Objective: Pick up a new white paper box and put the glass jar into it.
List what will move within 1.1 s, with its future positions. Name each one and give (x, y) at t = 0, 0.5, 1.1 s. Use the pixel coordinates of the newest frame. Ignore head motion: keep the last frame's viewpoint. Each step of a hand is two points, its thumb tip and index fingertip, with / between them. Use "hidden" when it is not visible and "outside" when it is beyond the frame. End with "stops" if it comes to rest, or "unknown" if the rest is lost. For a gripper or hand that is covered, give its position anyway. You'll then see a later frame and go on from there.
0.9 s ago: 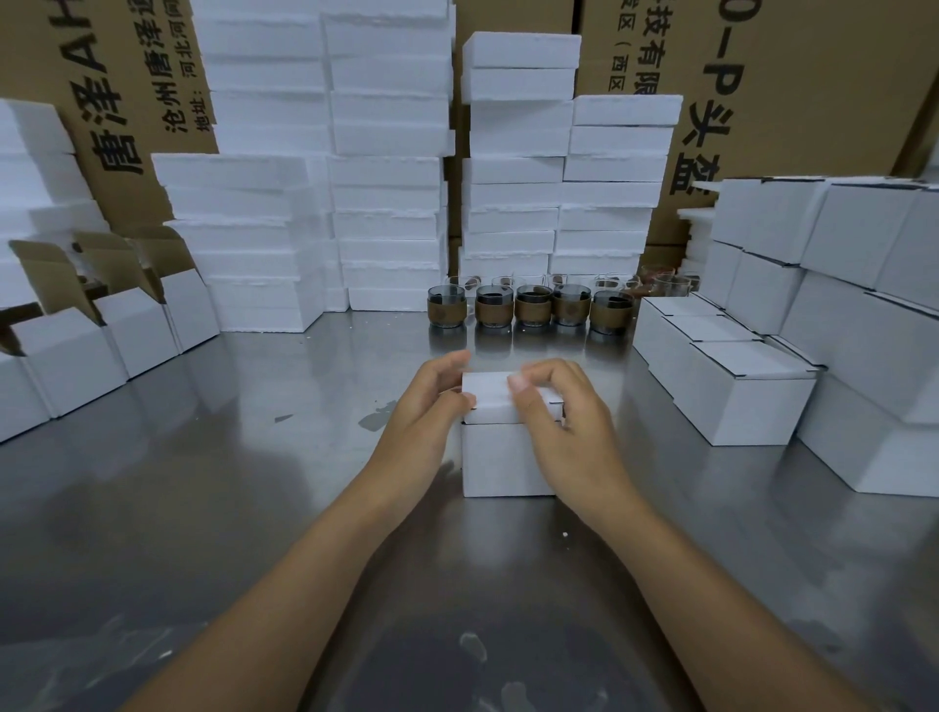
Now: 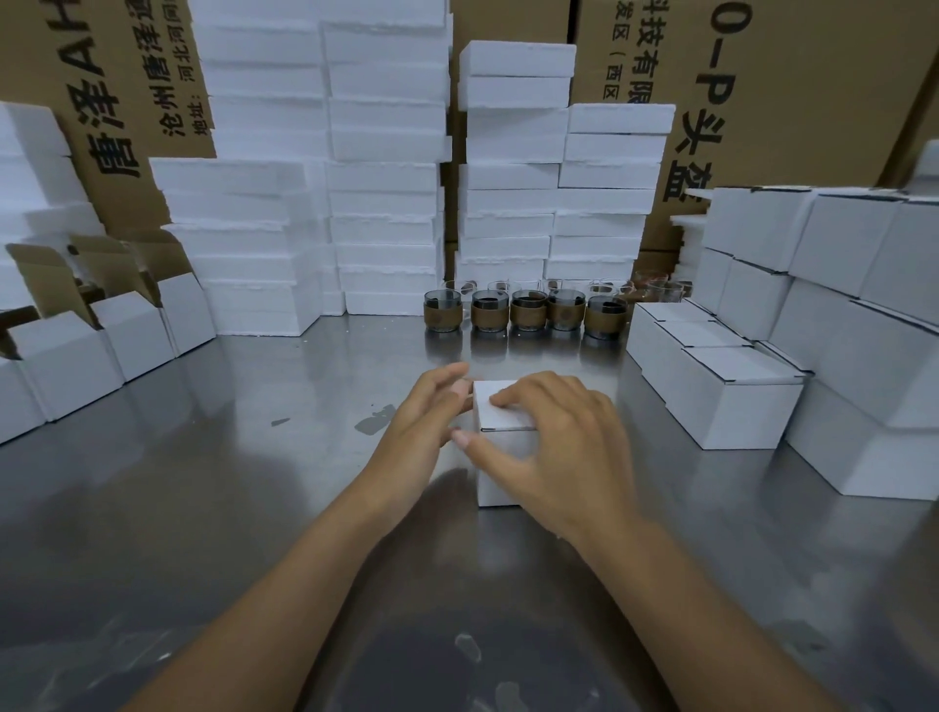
small white paper box: (516, 445) (681, 456) (787, 442)
left hand: (467, 378)/(480, 361) (442, 383)/(462, 380) (439, 387)/(465, 391)
right hand: (463, 427)/(496, 407) (652, 454)/(677, 430) (782, 438)/(795, 428)

